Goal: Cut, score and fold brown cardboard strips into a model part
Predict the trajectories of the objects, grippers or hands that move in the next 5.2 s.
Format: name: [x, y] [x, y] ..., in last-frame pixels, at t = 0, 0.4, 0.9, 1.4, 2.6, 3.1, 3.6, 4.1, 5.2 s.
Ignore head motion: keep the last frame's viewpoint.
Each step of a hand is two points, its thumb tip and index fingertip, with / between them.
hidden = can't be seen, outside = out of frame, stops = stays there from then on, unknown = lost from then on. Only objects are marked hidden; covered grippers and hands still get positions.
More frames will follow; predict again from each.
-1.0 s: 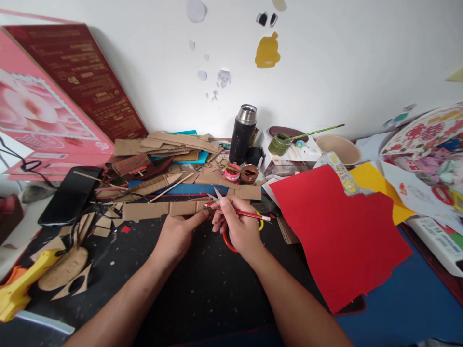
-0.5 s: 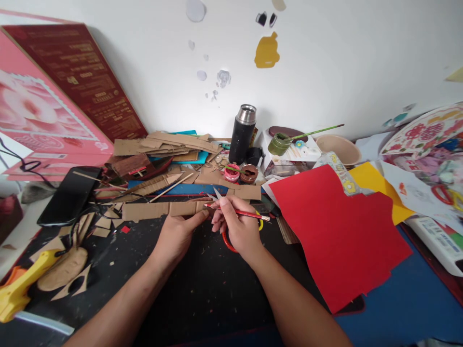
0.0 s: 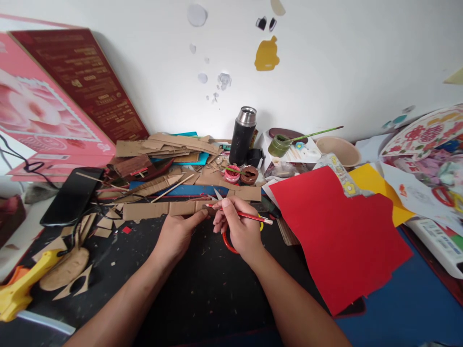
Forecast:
long brown cardboard strip: [169, 209] [152, 202] [156, 204] [167, 210] [171, 242] [184, 231] [185, 239] [191, 235] [196, 233]
clear plastic ruler: hidden [222, 193] [226, 194] [235, 199] [244, 199] [242, 198] [236, 201] [228, 199] [227, 201]
left hand: [211, 207]/[210, 200] [189, 197]/[183, 195] [192, 201]/[188, 200] [201, 207]/[196, 206] [180, 224]/[197, 219] [201, 210]/[201, 212] [205, 210]/[202, 219] [203, 213]/[203, 203] [203, 210]/[203, 199]
right hand: [224, 197]/[214, 209] [215, 204]/[207, 219] [216, 198]/[210, 210] [213, 200]/[213, 216] [214, 212]/[223, 226] [225, 195]/[227, 213] [216, 201]/[213, 215] [226, 192]/[225, 208] [222, 195]/[220, 211]

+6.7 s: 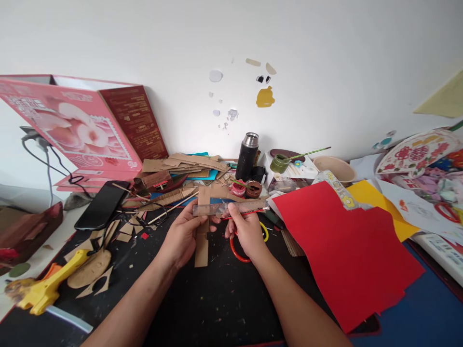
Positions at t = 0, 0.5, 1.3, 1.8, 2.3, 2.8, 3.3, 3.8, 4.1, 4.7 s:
left hand: [211, 217]/[208, 197] [212, 212]/[210, 204] [213, 211]/[209, 206] [212, 210]/[210, 207] [212, 210]/[209, 209] [211, 210]/[208, 210] [212, 210]/[209, 209] [204, 207]/[201, 205] [208, 208]/[206, 206] [211, 209]/[206, 205]

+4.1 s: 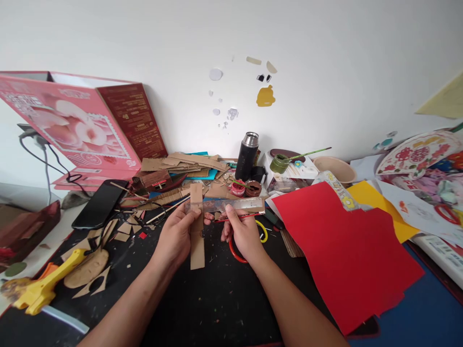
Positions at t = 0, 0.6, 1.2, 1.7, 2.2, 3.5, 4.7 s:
long brown cardboard strip: [197, 227] [198, 227] [200, 228] [201, 228] [201, 227] [202, 228] [212, 238]
clear plastic ruler: [224, 205] [226, 206] [226, 207] [227, 208] [227, 208] [227, 206] [238, 211]
red pencil: [240, 216] [240, 216] [241, 216] [240, 216] [240, 216] [241, 217] [238, 229]
left hand: [207, 208]/[204, 206] [209, 209]/[205, 205] [209, 210]/[204, 203] [210, 210]/[204, 205] [209, 210]/[204, 205] [208, 211]/[204, 205] [220, 216]/[218, 208]
right hand: [225, 203]/[220, 219] [225, 203]/[223, 222] [226, 203]/[223, 220] [226, 202]/[221, 219] [226, 203]/[220, 218] [223, 205]/[218, 222] [219, 215]/[211, 225]

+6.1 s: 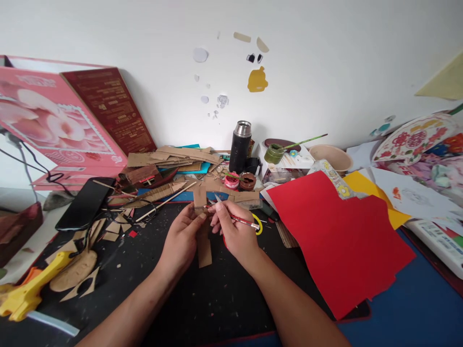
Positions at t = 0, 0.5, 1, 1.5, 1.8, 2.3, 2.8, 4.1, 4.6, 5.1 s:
long brown cardboard strip: [203, 232] [196, 225] [189, 221] [191, 223] [175, 211] [171, 194] [203, 199] [189, 223] [208, 240] [191, 230]
clear plastic ruler: [229, 204] [220, 200] [214, 195] [227, 201] [226, 199] [220, 204] [218, 207] [225, 204] [234, 200] [227, 200]
red pencil: [236, 218] [238, 218] [231, 217] [238, 212] [242, 211] [237, 212] [239, 210] [247, 209] [252, 208] [242, 212]
left hand: [212, 211]/[208, 203] [202, 206]/[199, 201] [194, 203]/[190, 198] [191, 202]/[191, 195] [165, 190]/[171, 187] [161, 188]/[157, 194] [192, 202]/[190, 201] [201, 205]/[202, 199] [218, 226]/[215, 207] [203, 205]/[200, 201]
right hand: [217, 202]/[208, 215] [221, 202]/[212, 213] [212, 204]/[207, 215] [217, 196]/[214, 213] [225, 192]/[217, 210] [217, 196]/[212, 214] [219, 195]/[217, 215] [230, 191]/[228, 211] [239, 187]/[233, 209] [223, 194]/[217, 213]

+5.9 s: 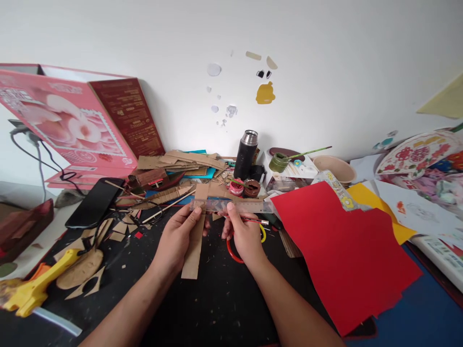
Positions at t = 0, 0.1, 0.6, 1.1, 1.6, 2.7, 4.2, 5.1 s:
long brown cardboard strip: [195, 232] [195, 232] [195, 232] [194, 231] [194, 231] [193, 231] [183, 226] [201, 241]
clear plastic ruler: [232, 206] [232, 206] [231, 208] [229, 208] [228, 208] [227, 208] [214, 202] [239, 213]
red pencil: [245, 219] [245, 219] [244, 220] [243, 221] [242, 220] [242, 220] [232, 227] [240, 228]
left hand: [208, 207]/[206, 212] [207, 207]/[206, 213] [207, 207]/[205, 213] [206, 207]/[203, 215] [205, 209]/[203, 214] [205, 209]/[202, 215] [194, 205]/[191, 210] [215, 216]/[214, 214]
right hand: [228, 200]/[220, 218] [227, 200]/[219, 219] [226, 202]/[220, 223] [224, 202]/[218, 224] [223, 203]/[221, 229] [224, 203]/[220, 227] [211, 217]/[208, 239] [225, 211]/[214, 225]

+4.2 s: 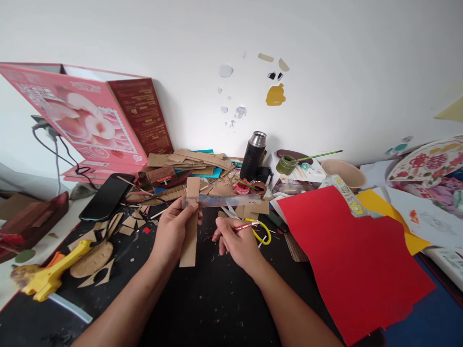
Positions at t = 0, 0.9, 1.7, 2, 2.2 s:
long brown cardboard strip: [190, 224] [208, 240] [208, 241] [207, 237] [204, 231]
clear plastic ruler: [221, 201] [245, 214] [246, 214] [244, 214] [229, 211]
red pencil: [239, 227] [247, 229] [247, 227] [249, 224] [251, 222]
left hand: [202, 203]/[199, 208] [222, 216]/[221, 213] [224, 216]/[223, 213] [221, 214]/[219, 213] [218, 212]/[213, 209]
right hand: [218, 216]/[214, 238] [233, 211]/[221, 225] [234, 209]/[220, 222] [236, 205]/[223, 216] [239, 203]/[226, 214]

